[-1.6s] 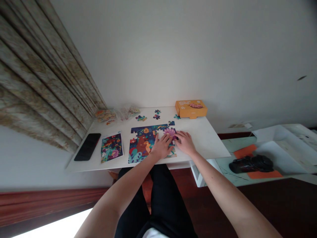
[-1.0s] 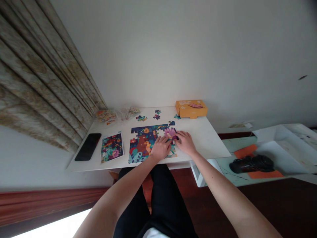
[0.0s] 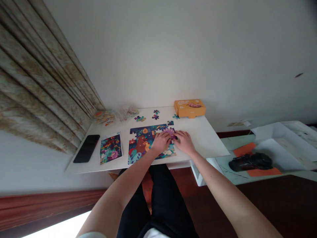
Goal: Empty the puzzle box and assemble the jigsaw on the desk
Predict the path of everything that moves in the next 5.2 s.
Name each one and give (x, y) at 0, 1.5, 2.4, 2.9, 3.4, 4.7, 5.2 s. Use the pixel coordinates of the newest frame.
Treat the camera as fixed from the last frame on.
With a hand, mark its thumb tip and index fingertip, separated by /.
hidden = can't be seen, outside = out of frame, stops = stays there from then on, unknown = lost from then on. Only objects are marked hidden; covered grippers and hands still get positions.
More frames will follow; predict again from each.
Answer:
teal and purple jigsaw piece: (138, 118) (138, 118) (138, 118) (136, 118) (165, 125) (174, 143) (175, 143)
left hand: (170, 140)/(171, 138) (169, 144)/(170, 137) (149, 146)/(149, 139) unknown
right hand: (175, 138)/(172, 134) (174, 139)/(172, 136) (150, 130)/(150, 127) (138, 120)/(137, 116) (162, 128)/(165, 122) (177, 147)/(176, 140) (177, 147)/(177, 140)

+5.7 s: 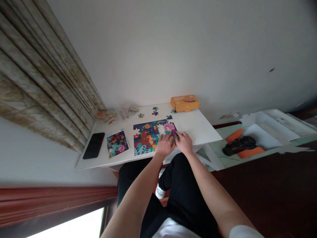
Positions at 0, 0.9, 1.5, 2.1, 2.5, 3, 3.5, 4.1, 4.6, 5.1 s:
dark blue and teal jigsaw piece: (155, 108) (155, 108) (155, 108) (155, 108) (155, 108) (156, 108) (167, 124) (172, 144) (170, 144) (160, 144)
left hand: (174, 142)/(174, 138) (174, 142)/(175, 137) (174, 143)/(176, 138) (148, 143)/(148, 137) (147, 143)/(148, 137) (147, 144)/(148, 137) (147, 143)/(148, 137) (172, 148)/(173, 139) (169, 148)/(169, 140) (160, 149)/(161, 144)
right hand: (176, 137)/(176, 132) (180, 136)/(177, 133) (179, 137)/(175, 135) (172, 126)/(171, 127) (155, 110)/(157, 106) (156, 110)/(157, 108) (166, 124)/(168, 123) (173, 142)/(173, 143) (172, 144)/(171, 143) (176, 135)/(175, 135)

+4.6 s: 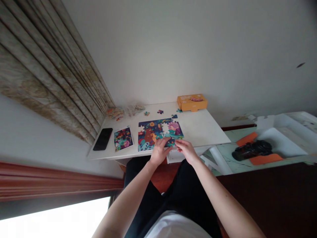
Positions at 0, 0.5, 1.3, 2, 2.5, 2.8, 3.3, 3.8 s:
dark blue and teal jigsaw piece: (172, 142) (163, 142) (165, 131) (165, 132) (165, 134) (170, 135) (167, 131) (165, 126)
left hand: (171, 146)/(171, 139) (162, 146)/(163, 142) (166, 134)/(166, 128) (164, 134)/(165, 128) (165, 137)/(167, 130) (167, 139)/(169, 133) (166, 135)/(168, 130) (165, 128)/(166, 126)
right hand: (174, 142)/(174, 142) (180, 134)/(179, 134) (177, 132)/(176, 128) (177, 132)/(177, 129) (180, 129)/(179, 129) (171, 137)/(172, 134) (174, 131)/(173, 130) (176, 131)/(176, 128)

